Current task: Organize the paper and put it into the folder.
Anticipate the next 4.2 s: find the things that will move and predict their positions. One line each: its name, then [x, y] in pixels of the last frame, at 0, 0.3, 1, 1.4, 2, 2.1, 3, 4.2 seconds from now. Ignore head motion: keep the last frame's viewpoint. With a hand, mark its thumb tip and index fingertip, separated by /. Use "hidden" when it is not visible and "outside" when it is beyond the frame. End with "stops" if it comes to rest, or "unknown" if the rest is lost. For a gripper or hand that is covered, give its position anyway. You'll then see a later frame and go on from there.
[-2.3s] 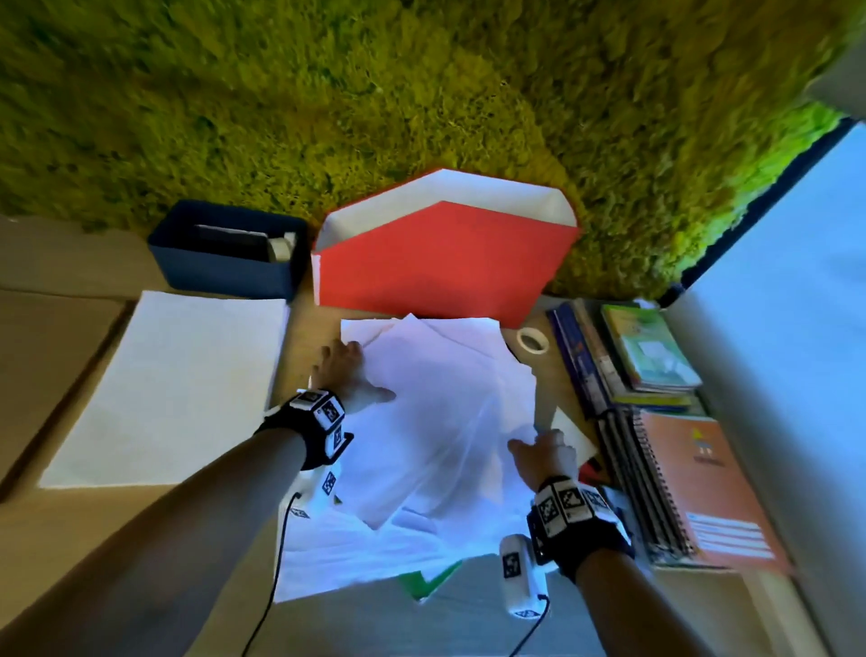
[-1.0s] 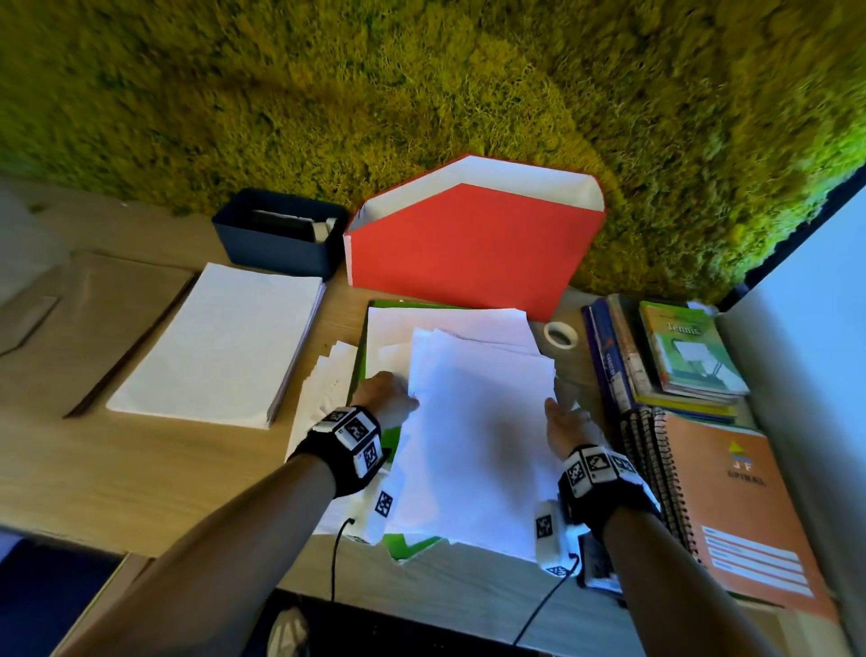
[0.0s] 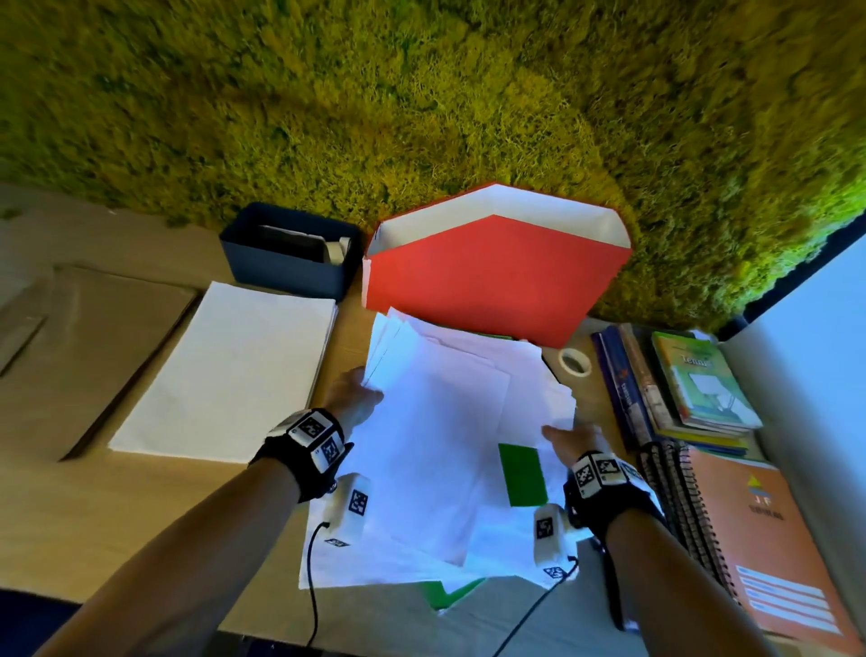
sheaf of white paper: [433, 440] [433, 439] [439, 427] [443, 420] [457, 413] [462, 418] [476, 324] [462, 425]
left hand: [379, 395]/[364, 378] [396, 392]/[366, 371] [395, 381]/[383, 381] [389, 363]/[379, 380] [403, 333]/[420, 349] [427, 358]/[428, 368] [440, 309]/[398, 266] [429, 400]/[389, 382]
right hand: [524, 428]/[569, 436] [532, 427]/[563, 449] [629, 277]/[631, 279] [641, 232]/[640, 229] [543, 331]/[544, 339] [537, 344]/[539, 349] [520, 356]/[545, 351] [573, 438]/[570, 439]

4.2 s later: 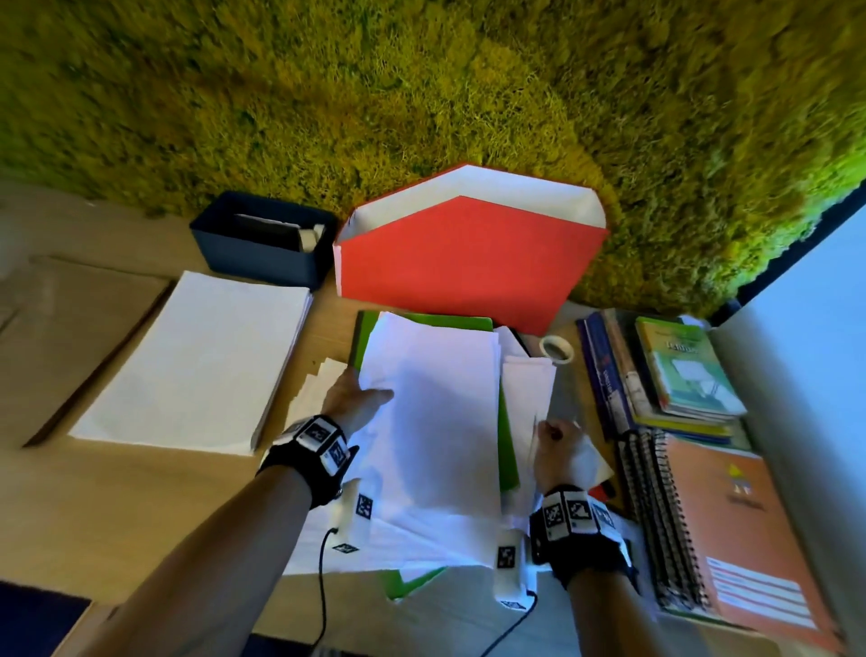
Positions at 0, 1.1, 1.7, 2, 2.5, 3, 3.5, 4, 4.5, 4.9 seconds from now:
sheaf of white paper: [433, 413] [418, 413] [430, 417] [437, 390] [470, 325] [483, 333] [510, 333] [500, 325] [257, 274] [159, 352]
green folder with dark spine: [505, 440] [501, 345] [466, 497] stops
left hand: [397, 388]/[361, 370] [388, 376]/[378, 397] [399, 384]/[393, 386] [383, 355]/[383, 374] [415, 329]/[410, 278] [423, 312]/[398, 273] [440, 316]/[418, 273] [437, 348]/[427, 327] [220, 322]/[206, 325] [153, 364]/[124, 359]
right hand: [544, 425]/[542, 427] [662, 283]/[674, 286] [646, 283]/[683, 276] [470, 446]/[483, 461] [508, 346]/[530, 353] [515, 352]/[551, 323] [563, 334]/[579, 309] [545, 365]/[569, 335] [348, 352]/[359, 340] [252, 381]/[291, 367]

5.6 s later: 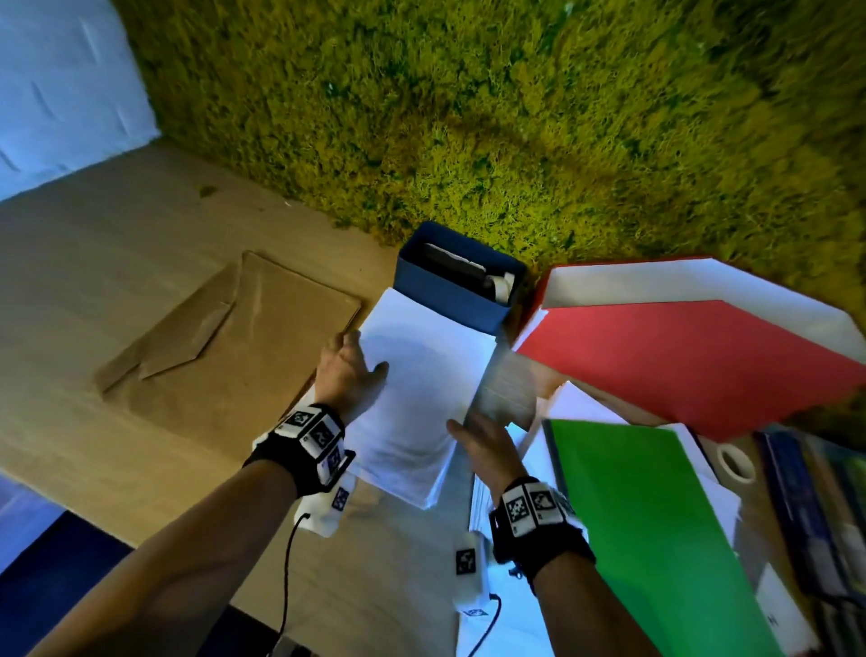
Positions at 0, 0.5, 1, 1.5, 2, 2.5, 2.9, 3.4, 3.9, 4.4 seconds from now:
sheaf of white paper: [413, 393] [443, 426] stops
fanned sheaf of white paper: [582, 406] [582, 406] [546, 488] [633, 419] [772, 441] [791, 470] [810, 458] [784, 464] [717, 439] [590, 410]
green folder with dark spine: [647, 528] [620, 535] [627, 538] [711, 528] outside stops
left hand: [387, 364]/[361, 338] [533, 462]/[515, 464] [554, 478]/[536, 464] [649, 362]/[653, 318] [855, 385]/outside [832, 404]/[843, 300] [774, 430]/[738, 356] [746, 425]/[710, 371] [690, 481]/[639, 414] [516, 410]/[501, 379]
right hand: [450, 426]/[456, 427] [652, 531]/[708, 544] [671, 534]/[740, 561] [739, 526]/[813, 547] [797, 484]/[841, 446] [849, 503]/outside outside [833, 500]/[863, 463] [736, 509]/[762, 488] [635, 450]/[645, 427]

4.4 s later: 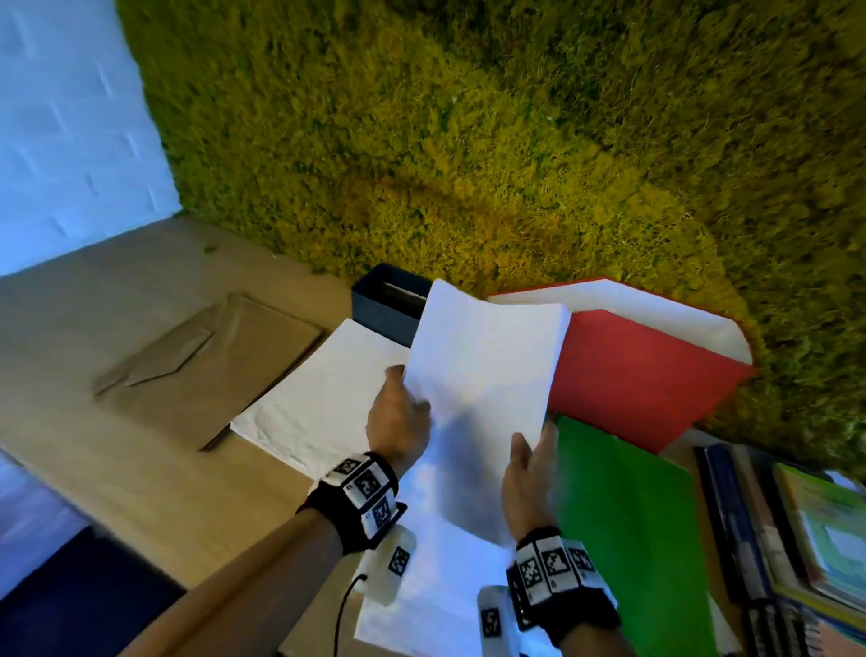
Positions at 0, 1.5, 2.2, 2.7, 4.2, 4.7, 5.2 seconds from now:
fanned sheaf of white paper: [480, 400] [336, 400] [336, 400] [336, 400] [336, 400] [336, 400] hidden
batch of white paper sheets: [440, 582] [452, 560] [489, 530] [577, 435] [595, 409] [483, 398] [342, 390]
left hand: [418, 401]/[407, 376] [423, 476]/[413, 455] [467, 435]/[462, 424] [627, 372]/[634, 359] [551, 417]/[526, 388] [405, 406]/[397, 408] [292, 377]/[281, 365]
right hand: [516, 432]/[532, 415] [479, 484]/[493, 458] [514, 492]/[545, 442] [622, 411]/[621, 419] [620, 459]/[622, 437] [514, 437]/[516, 426] [387, 416]/[399, 410]

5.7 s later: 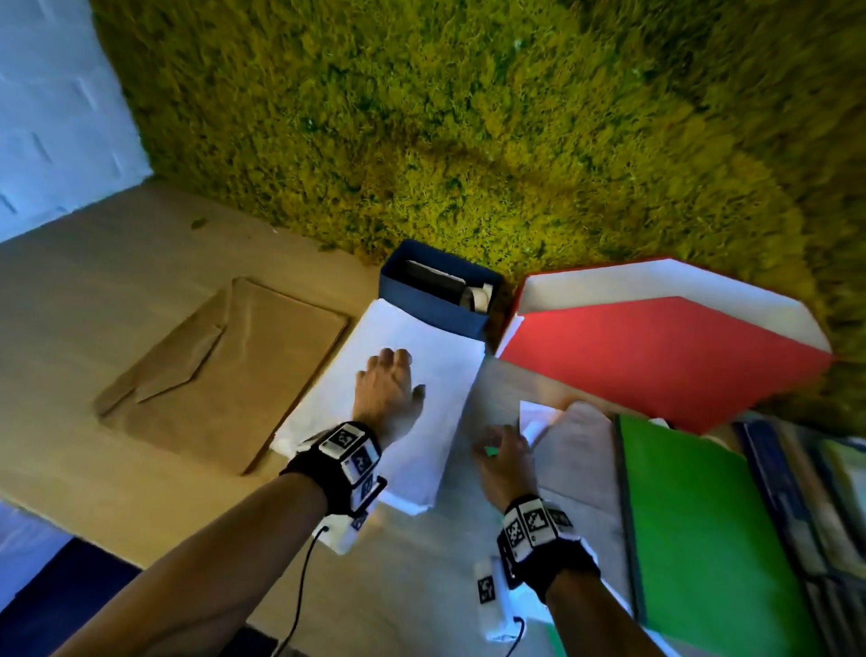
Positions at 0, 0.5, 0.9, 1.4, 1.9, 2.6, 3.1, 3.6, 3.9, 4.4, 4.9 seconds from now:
brown envelope: [582, 481] [576, 472] [593, 469] [744, 405] [678, 393] [341, 206] [226, 267] [260, 367] [271, 376] [272, 366] [236, 353]
left hand: [426, 385]/[412, 363] [548, 482]/[520, 463] [588, 428]/[580, 429] [746, 345]/[746, 338] [618, 337]/[562, 291] [239, 235]/[233, 262] [154, 295]/[169, 298] [147, 344]/[113, 350] [178, 341]/[161, 351] [231, 310]/[209, 306] [451, 351]/[440, 356]
right hand: [475, 449]/[484, 439] [588, 514]/[592, 509] [610, 500]/[618, 505] [657, 482]/[634, 493] [755, 430]/[749, 410] [463, 343]/[446, 334] [341, 315]/[347, 299] [343, 313]/[333, 302] [341, 309]/[337, 292] [324, 312]/[339, 298] [478, 370]/[477, 379]

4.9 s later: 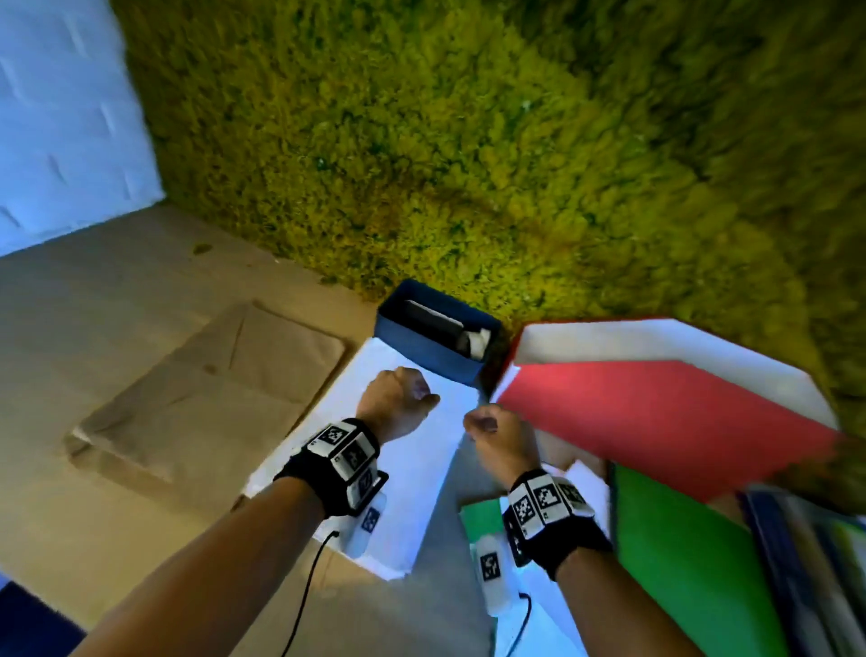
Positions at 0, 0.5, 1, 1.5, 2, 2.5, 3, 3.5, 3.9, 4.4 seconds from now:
green folder with dark spine: [690, 562] [690, 562] outside [670, 610] [699, 643] outside hidden hidden hidden hidden
green folder with dark spine: [483, 522] [483, 522] [483, 522] outside outside [427, 652] [482, 620] outside outside [649, 645]
red folder with black spine: outside outside outside outside outside [508, 651] [542, 627] [599, 640] [626, 650] [617, 614]
bunch of white folders marked HR9: [548, 582] [548, 582] [566, 611] [509, 552] [520, 504] [468, 440] [467, 396] [514, 497] [541, 510] [517, 475]
left hand: [441, 401]/[430, 404] [598, 545]/[570, 536] [545, 543]/[481, 507] [519, 532]/[466, 520] [515, 505]/[498, 481] [426, 404]/[406, 387] [385, 381]/[368, 359] [435, 471]/[442, 476] [464, 500]/[468, 477] [452, 475]/[442, 448]
right hand: [468, 423]/[466, 432] [701, 610]/[743, 616] [705, 635]/outside [628, 618]/[638, 598] [658, 631]/[665, 641] outside [638, 613]/[627, 593] [739, 581]/[715, 567] outside outside

